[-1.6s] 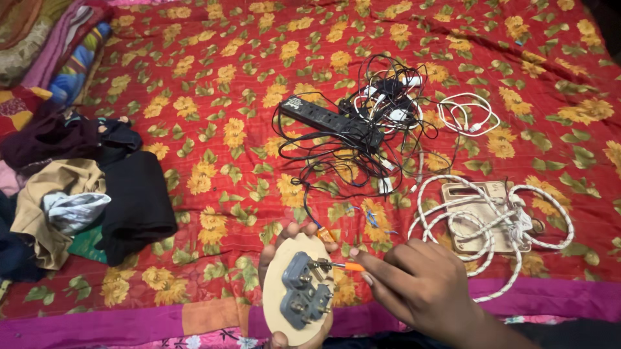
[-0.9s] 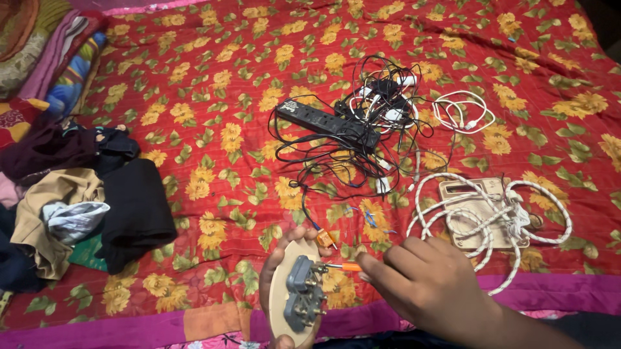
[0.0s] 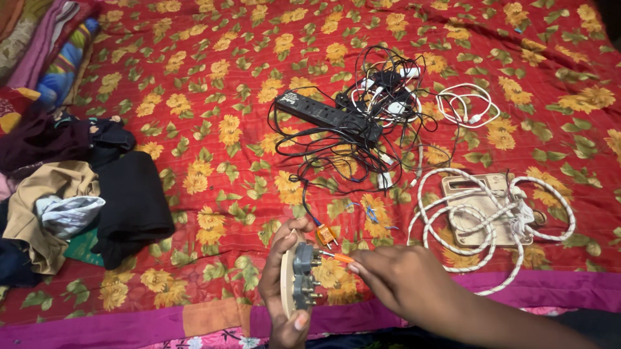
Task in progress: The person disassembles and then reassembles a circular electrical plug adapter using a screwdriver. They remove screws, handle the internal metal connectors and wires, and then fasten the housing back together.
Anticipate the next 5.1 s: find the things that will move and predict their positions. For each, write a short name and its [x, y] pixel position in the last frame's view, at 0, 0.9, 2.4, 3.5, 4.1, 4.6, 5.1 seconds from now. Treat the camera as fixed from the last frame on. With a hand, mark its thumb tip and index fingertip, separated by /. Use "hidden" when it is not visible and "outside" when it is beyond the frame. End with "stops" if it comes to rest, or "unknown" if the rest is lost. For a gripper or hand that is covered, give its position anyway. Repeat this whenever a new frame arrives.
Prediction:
round beige socket plate with grey terminals: [296, 278] [296, 271] [298, 293] [289, 287] [273, 280] [276, 285] [273, 289]
orange and green screwdriver: [349, 261] [350, 259] [354, 272] [338, 269] [340, 284] [331, 267] [328, 268]
left hand: [306, 311]/[291, 234] [282, 302]/[290, 223] [287, 295]/[284, 258] [299, 332]/[281, 257] [248, 325]/[239, 241] [265, 334]/[252, 250] [264, 342]/[251, 257]
right hand: [358, 269]/[354, 259] [357, 264]/[352, 264] [369, 287]/[361, 267] [344, 276]/[340, 276] [352, 296]/[338, 274] [350, 285]/[331, 262] [349, 286]/[329, 263]

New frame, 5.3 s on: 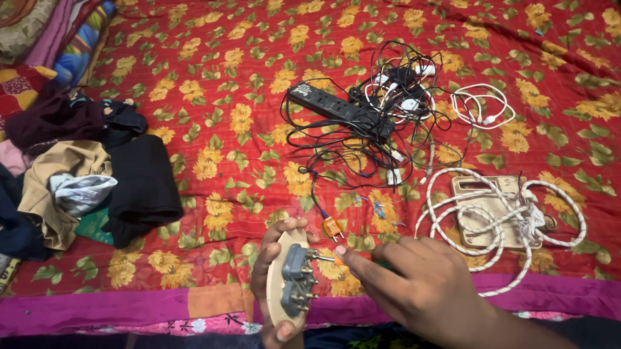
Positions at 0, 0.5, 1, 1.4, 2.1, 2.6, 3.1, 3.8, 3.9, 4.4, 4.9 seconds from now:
round beige socket plate with grey terminals: [290, 280] [292, 281] [297, 277] [308, 268] [307, 278] [304, 283] [310, 289] [312, 277] [313, 277] [321, 272] [320, 273]
orange and green screwdriver: [345, 262] [345, 264] [348, 264] [357, 253] [357, 278] [355, 285] [362, 291] [366, 280] [362, 274] [369, 265] [367, 270]
left hand: [284, 334]/[273, 245] [302, 322]/[289, 244] [306, 316]/[297, 240] [314, 305]/[304, 231] [312, 323]/[296, 246] [310, 330]/[292, 258] [320, 337]/[308, 272] [319, 315]/[309, 237] [319, 314]/[309, 236] [332, 298]/[323, 228] [335, 299]/[327, 230]
right hand: [366, 278]/[346, 256] [370, 287]/[347, 257] [369, 279]/[349, 254] [378, 272]/[361, 243] [384, 292]/[361, 267] [385, 299]/[356, 273] [387, 294]/[360, 287] [376, 305]/[365, 274] [383, 296]/[370, 265] [406, 287]/[379, 249] [389, 286]/[366, 258]

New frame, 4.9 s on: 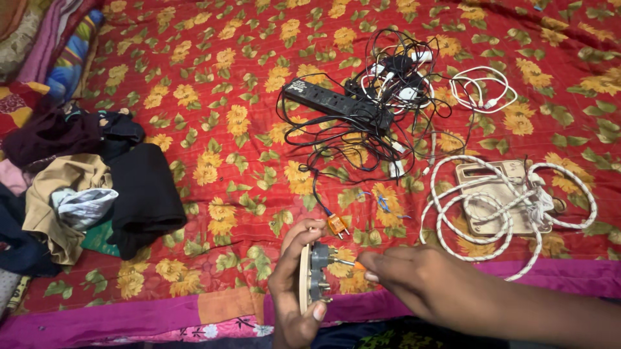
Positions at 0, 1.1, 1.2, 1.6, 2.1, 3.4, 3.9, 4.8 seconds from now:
round beige socket plate with grey terminals: [311, 276] [314, 287] [314, 287] [311, 289] [305, 293] [218, 260] [224, 262] [189, 316]
orange and green screwdriver: [363, 267] [354, 285] [355, 285] [354, 284] [351, 285] [268, 253] [284, 262] [284, 262]
left hand: [327, 302]/[317, 231] [297, 317]/[314, 233] [299, 320]/[314, 235] [315, 326]/[310, 244] [315, 326]/[307, 252] [186, 277]/[197, 236] [187, 278]/[201, 238] outside/[146, 269]
right hand: [384, 283]/[359, 256] [384, 293]/[371, 271] [382, 293]/[371, 271] [384, 297]/[369, 273] [381, 301]/[358, 274] [289, 264]/[289, 250] [272, 228]/[265, 223] [284, 285]/[276, 280]

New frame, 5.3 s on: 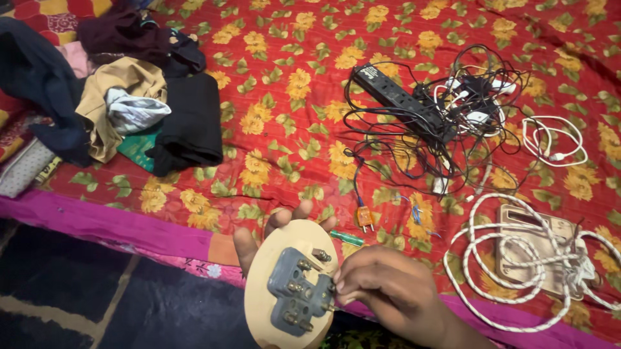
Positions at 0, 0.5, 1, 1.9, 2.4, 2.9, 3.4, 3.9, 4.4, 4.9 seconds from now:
round beige socket plate with grey terminals: [292, 285] [307, 294] [311, 288] [278, 214] [279, 225] [295, 244] [325, 236] [350, 258] [359, 271] [360, 263]
left hand: [243, 286]/[245, 230] [291, 267]/[300, 241] [304, 332]/[273, 233] [245, 215]/[265, 175] [243, 229]/[268, 187] [262, 246]/[288, 205] [296, 238]/[317, 190] [327, 277]/[332, 195] [354, 317]/[339, 208] [354, 302]/[342, 202]
right hand: [356, 284]/[347, 286] [344, 295]/[352, 278] [342, 308]/[354, 280] [395, 273]/[389, 261] [397, 319]/[390, 308] [370, 344]/[364, 335] [400, 264]/[393, 267] [391, 287]/[394, 276] [393, 276]/[396, 272] [384, 279]/[395, 268]

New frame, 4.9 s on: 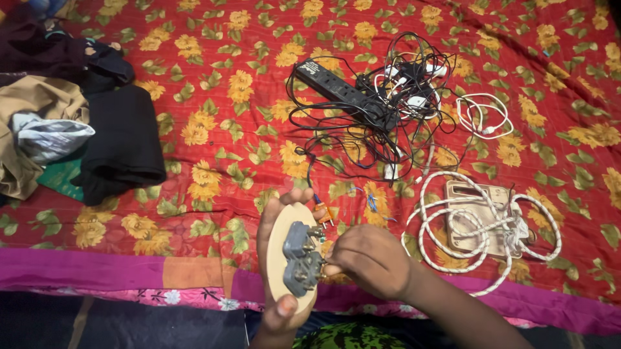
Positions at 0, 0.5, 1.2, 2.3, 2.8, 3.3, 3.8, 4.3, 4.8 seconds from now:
round beige socket plate with grey terminals: [294, 258] [294, 252] [302, 257] [298, 252] [290, 243] [278, 232] [281, 246] [308, 248] [315, 250]
orange and green screwdriver: [264, 209] [264, 209] [264, 209] [264, 209] [291, 223] [313, 235] [332, 245] [398, 276] [369, 248]
left hand: [288, 299]/[273, 199] [272, 269]/[279, 189] [290, 277]/[285, 195] [289, 284]/[270, 204] [260, 257]/[266, 195] [243, 236]/[255, 195] [255, 247]/[257, 222] [289, 248]/[283, 234] [324, 267]/[304, 237]
right hand: [324, 268]/[333, 256] [333, 276]/[327, 258] [333, 266]/[335, 257] [328, 248]/[339, 277] [322, 243]/[326, 266] [312, 253]/[313, 236] [341, 257]/[339, 244] [405, 294]/[408, 282] [372, 258]/[373, 248]

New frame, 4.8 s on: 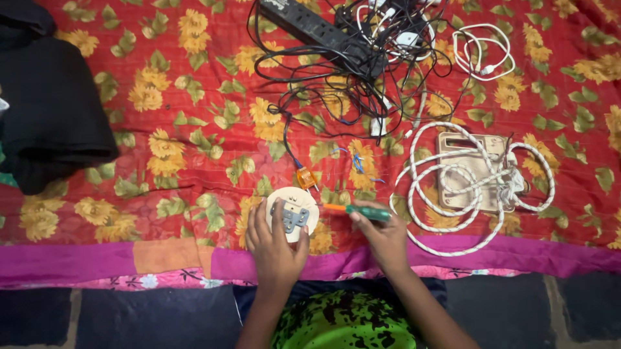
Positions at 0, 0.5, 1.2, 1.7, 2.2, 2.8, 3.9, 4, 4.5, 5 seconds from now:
orange and green screwdriver: [351, 209] [326, 209] [314, 208] [314, 205] [308, 212] [317, 203] [309, 213] [310, 214] [313, 213] [317, 211]
left hand: [303, 230]/[278, 201] [304, 221]/[298, 214] [307, 224]/[301, 218] stops
right hand: [355, 215]/[356, 204] [329, 210]/[328, 202] [313, 217]/[311, 197] [305, 211]/[323, 201] [322, 223]/[305, 193] [315, 206]/[318, 176] [308, 221]/[305, 204] [316, 226]/[302, 203] [304, 204]/[314, 194] [329, 219]/[312, 195]

